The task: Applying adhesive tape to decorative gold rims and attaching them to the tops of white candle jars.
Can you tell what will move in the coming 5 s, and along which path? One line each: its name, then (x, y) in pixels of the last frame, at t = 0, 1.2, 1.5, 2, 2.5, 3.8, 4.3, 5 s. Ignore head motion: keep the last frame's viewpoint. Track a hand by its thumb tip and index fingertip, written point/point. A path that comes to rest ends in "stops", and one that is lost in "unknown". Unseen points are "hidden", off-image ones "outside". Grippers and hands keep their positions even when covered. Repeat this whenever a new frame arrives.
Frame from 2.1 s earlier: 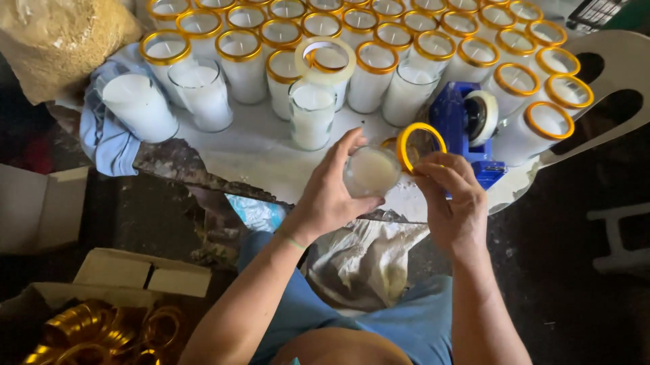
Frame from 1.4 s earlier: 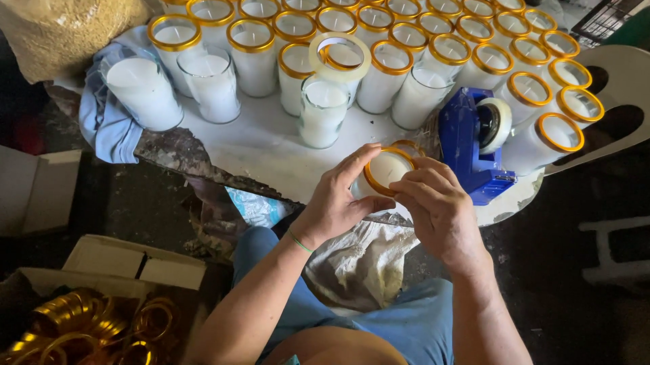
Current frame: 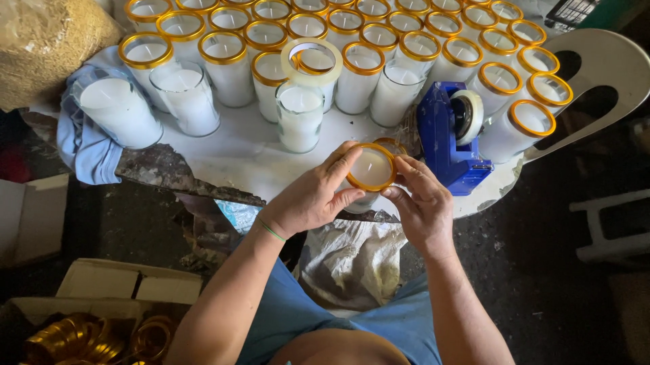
left hand: (362, 192)/(365, 143) (365, 187)/(360, 134) (363, 188)/(359, 137) (364, 188)/(362, 135) (347, 191)/(326, 145) (471, 260)/(466, 211) (430, 229)/(426, 220) (328, 159)/(335, 161)
right hand: (382, 187)/(399, 156) (380, 188)/(398, 156) (381, 186)/(397, 154) (383, 187)/(397, 155) (449, 184)/(468, 157) (477, 184)/(478, 168) (433, 232)/(431, 199) (439, 245)/(447, 222)

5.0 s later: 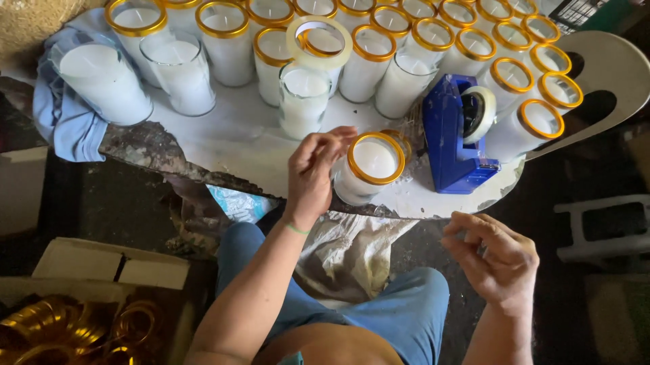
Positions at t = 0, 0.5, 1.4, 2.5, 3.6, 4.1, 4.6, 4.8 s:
white candle in glass jar: (368, 170) (372, 166) (347, 159) (348, 161) stops
gold rim ring: (376, 158) (377, 155) (350, 148) (351, 150) (351, 158) (355, 154) stops
left hand: (336, 145)/(343, 148) (383, 191)/(355, 130) (368, 196)/(324, 122) (371, 180)/(334, 118) (356, 201)/(342, 116) (367, 190)/(342, 122) (372, 192)/(343, 113) (454, 245)/(451, 187)
right hand: (444, 241)/(455, 218) (431, 254)/(450, 230) (378, 198)/(383, 161) (390, 186)/(390, 182) (370, 168)/(395, 145) (378, 163)/(381, 140) (485, 154)/(494, 137) (494, 149)/(505, 132)

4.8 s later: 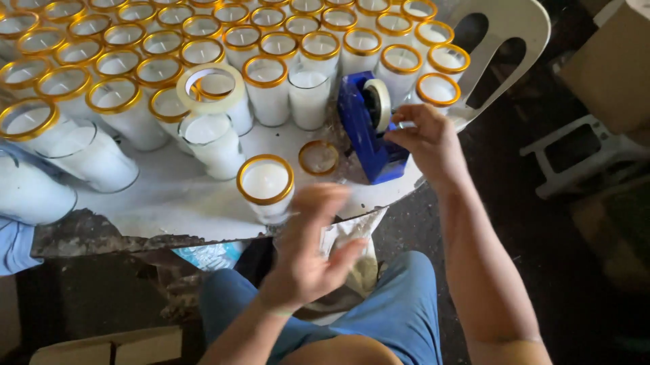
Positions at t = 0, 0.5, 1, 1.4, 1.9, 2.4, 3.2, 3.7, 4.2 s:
gold rim ring: (265, 179) (265, 179) (265, 179) (265, 179) (265, 179) (265, 179) (264, 182) (253, 183) (253, 187)
left hand: (359, 239)/(334, 190) (415, 227)/(419, 187) (407, 240)/(397, 192) (364, 216)/(357, 191) (205, 214)/(212, 205) (235, 171)/(234, 165) (286, 209)/(239, 164) (271, 214)/(219, 166) (280, 212)/(231, 164)
right hand: (396, 132)/(400, 114) (458, 287)/(467, 269) (400, 160)/(395, 146) (382, 194)/(377, 160) (353, 244)/(348, 219) (339, 237)/(334, 217) (349, 208)/(350, 214) (279, 191)/(275, 183) (310, 185)/(309, 176)

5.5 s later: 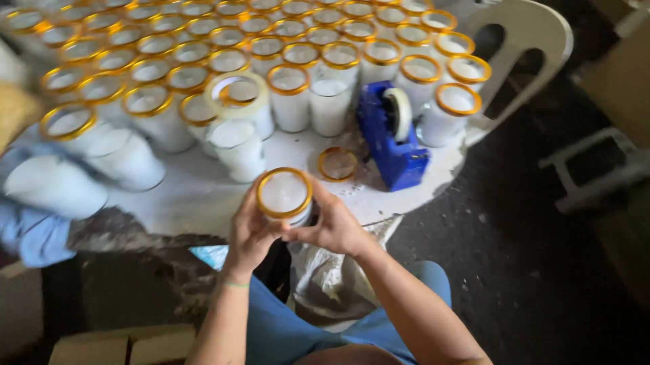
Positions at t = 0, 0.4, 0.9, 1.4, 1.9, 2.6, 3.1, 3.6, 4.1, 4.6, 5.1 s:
white candle in glass jar: (286, 201) (292, 200) (432, 205) (462, 150) (442, 145) stops
gold rim ring: (283, 192) (290, 190) (464, 201) (471, 136) (451, 132) stops
white candle in glass jar: (126, 159) (126, 159) (126, 159) (126, 159) (126, 159) (126, 159) (148, 172) (252, 210) (275, 247) (284, 246) (280, 235)
gold rim ring: (337, 163) (337, 163) (337, 163) (337, 163) (337, 163) (337, 163) (337, 163) (337, 152) (336, 167) (336, 275) (328, 282)
left hand: (291, 224)/(264, 173) (274, 216)/(263, 177) (273, 214)/(267, 180) (280, 211)/(272, 180) (271, 215)/(268, 186) (164, 190)/(127, 183) (182, 179)/(124, 169) (278, 233)/(232, 187) (259, 240)/(282, 227) (269, 233)/(294, 234) (267, 233)/(281, 221)
right hand: (281, 237)/(293, 168) (281, 232)/(300, 165) (408, 236)/(457, 189) (437, 167)/(479, 139) (457, 184)/(473, 165) (331, 201)/(331, 189) (332, 195)/(333, 187) (341, 163)/(340, 161) (360, 167)/(355, 154) (319, 236)/(320, 224) (357, 269)/(356, 262)

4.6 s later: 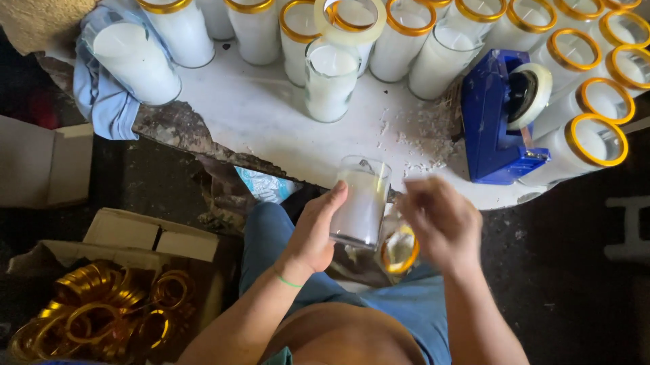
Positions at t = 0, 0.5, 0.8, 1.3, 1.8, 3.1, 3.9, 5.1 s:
white candle in glass jar: (359, 203) (362, 190) (364, 157) (353, 143) (367, 206) (360, 201) (367, 202) (370, 182)
gold rim ring: (400, 249) (376, 249) (366, 249) (353, 249) (447, 189) (442, 130) (452, 144) (452, 145)
left hand: (351, 184)/(370, 193) (353, 185)/(364, 175) (353, 165)/(357, 136) (350, 146)/(353, 132) (351, 193)/(357, 214) (343, 187)/(354, 198) (384, 241)/(359, 192) (384, 208)/(347, 156)
right hand: (393, 204)/(400, 192) (412, 248)/(413, 241) (350, 257)/(354, 251) (360, 251)/(359, 256) (427, 223)/(424, 221) (431, 168)/(426, 163) (432, 167)/(429, 158) (428, 171)/(426, 171)

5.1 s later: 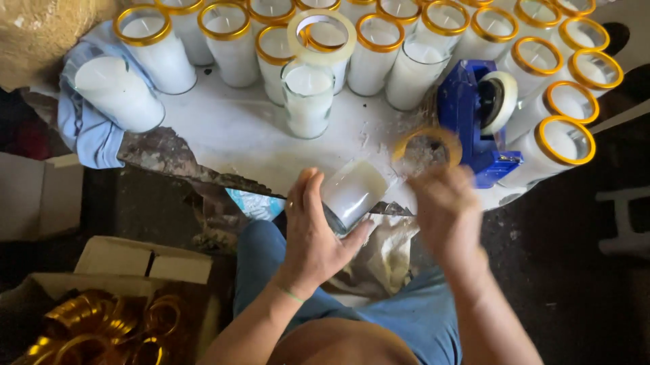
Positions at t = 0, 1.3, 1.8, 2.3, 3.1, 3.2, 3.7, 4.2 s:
white candle in glass jar: (352, 195) (332, 190) (300, 189) (407, 160) stops
gold rim ring: (427, 154) (424, 137) (336, 136) (448, 122) (419, 152) stops
left hand: (368, 219)/(327, 171) (343, 203)/(314, 155) (327, 222)/(296, 156) (418, 198)/(395, 132) (422, 188)/(409, 123) (420, 187)/(409, 122) (421, 186)/(410, 120) (419, 190)/(399, 105)
right hand: (409, 180)/(407, 180) (411, 166)/(410, 160) (352, 144)/(347, 143) (453, 151)/(449, 145) (424, 174)/(424, 171) (429, 171)/(437, 155) (433, 169)/(443, 128) (464, 130)/(462, 99)

